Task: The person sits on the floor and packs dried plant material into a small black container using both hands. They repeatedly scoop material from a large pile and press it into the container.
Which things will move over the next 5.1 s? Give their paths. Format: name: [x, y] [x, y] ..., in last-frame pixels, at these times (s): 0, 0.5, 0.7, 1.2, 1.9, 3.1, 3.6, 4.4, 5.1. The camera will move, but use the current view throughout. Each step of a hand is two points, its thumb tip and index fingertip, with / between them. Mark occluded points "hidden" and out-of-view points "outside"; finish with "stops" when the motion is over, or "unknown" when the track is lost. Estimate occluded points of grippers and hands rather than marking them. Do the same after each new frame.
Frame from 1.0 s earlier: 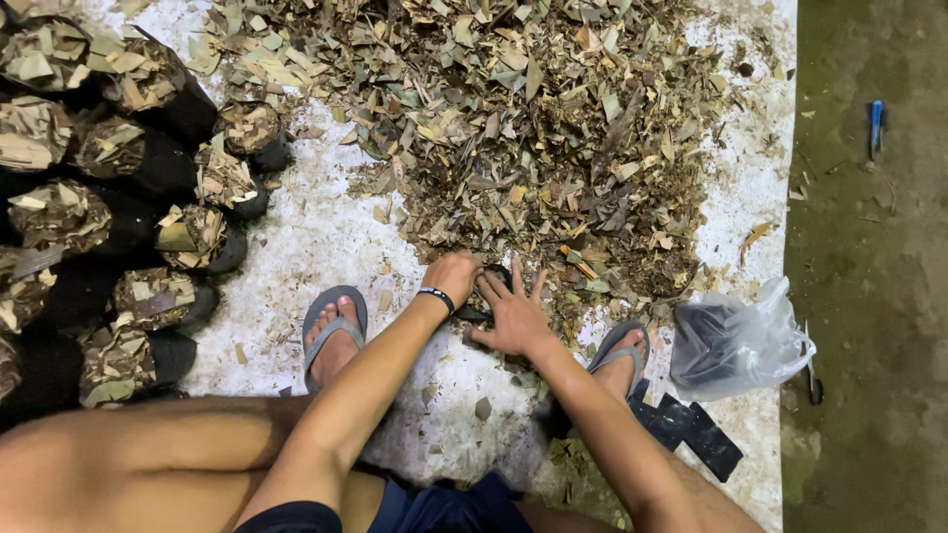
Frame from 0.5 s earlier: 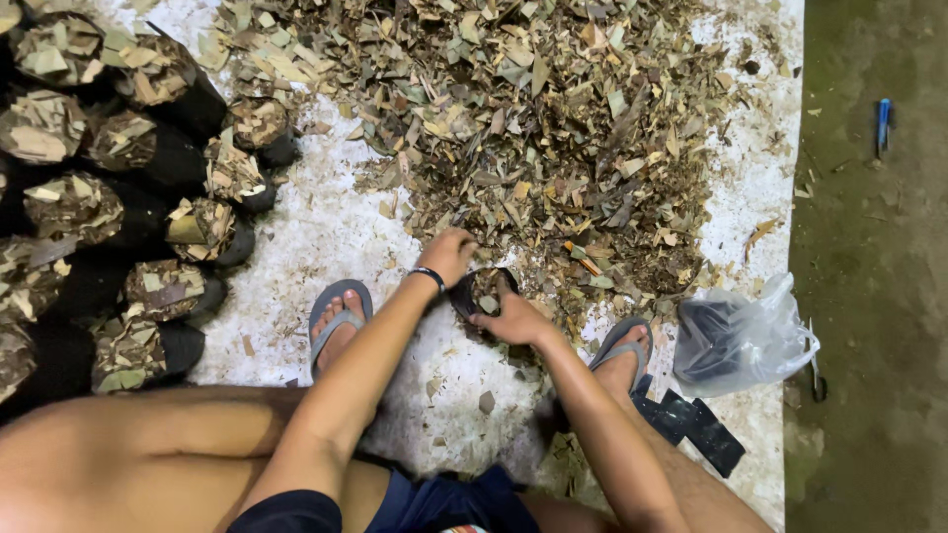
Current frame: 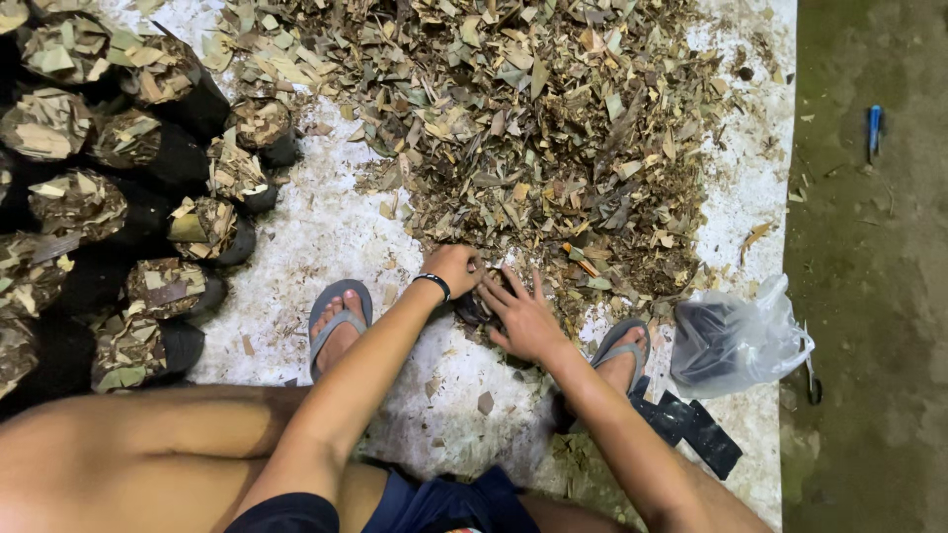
left hand: [480, 272]/[477, 267] [479, 268]/[478, 268] [480, 260]/[471, 259] [483, 240]/[483, 239] [486, 269]/[490, 257] [483, 269]/[485, 258] [474, 267]/[476, 262] [484, 275]/[482, 273] [476, 277]/[474, 269]
right hand: [489, 332]/[482, 284] [473, 327]/[482, 284] [473, 326]/[479, 281] [475, 327]/[483, 275] [485, 319]/[492, 279] [496, 313]/[512, 274] [476, 329]/[480, 284] [469, 320]/[493, 285] [498, 316]/[493, 285]

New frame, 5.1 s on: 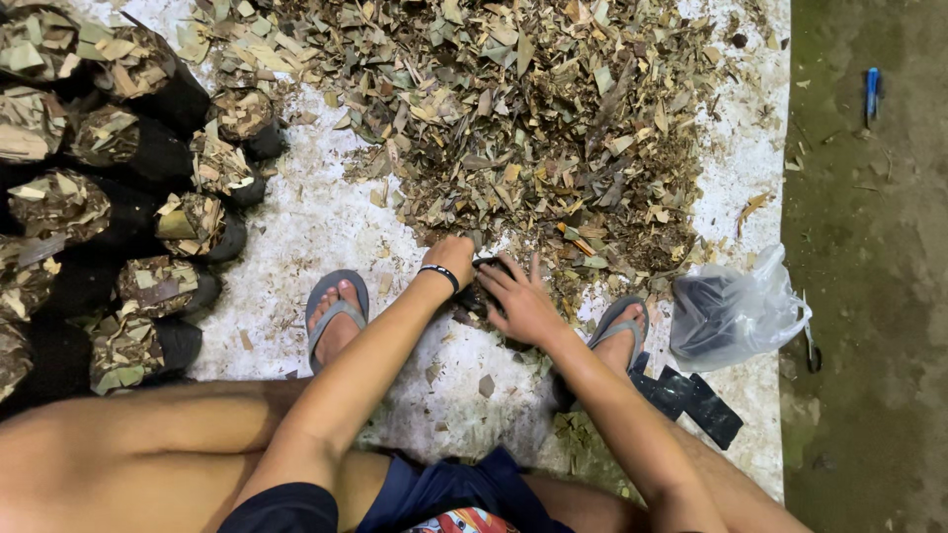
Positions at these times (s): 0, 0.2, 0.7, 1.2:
right hand: [492, 310]/[485, 277] [473, 317]/[475, 280] [475, 309]/[484, 269] [484, 320]/[488, 276]

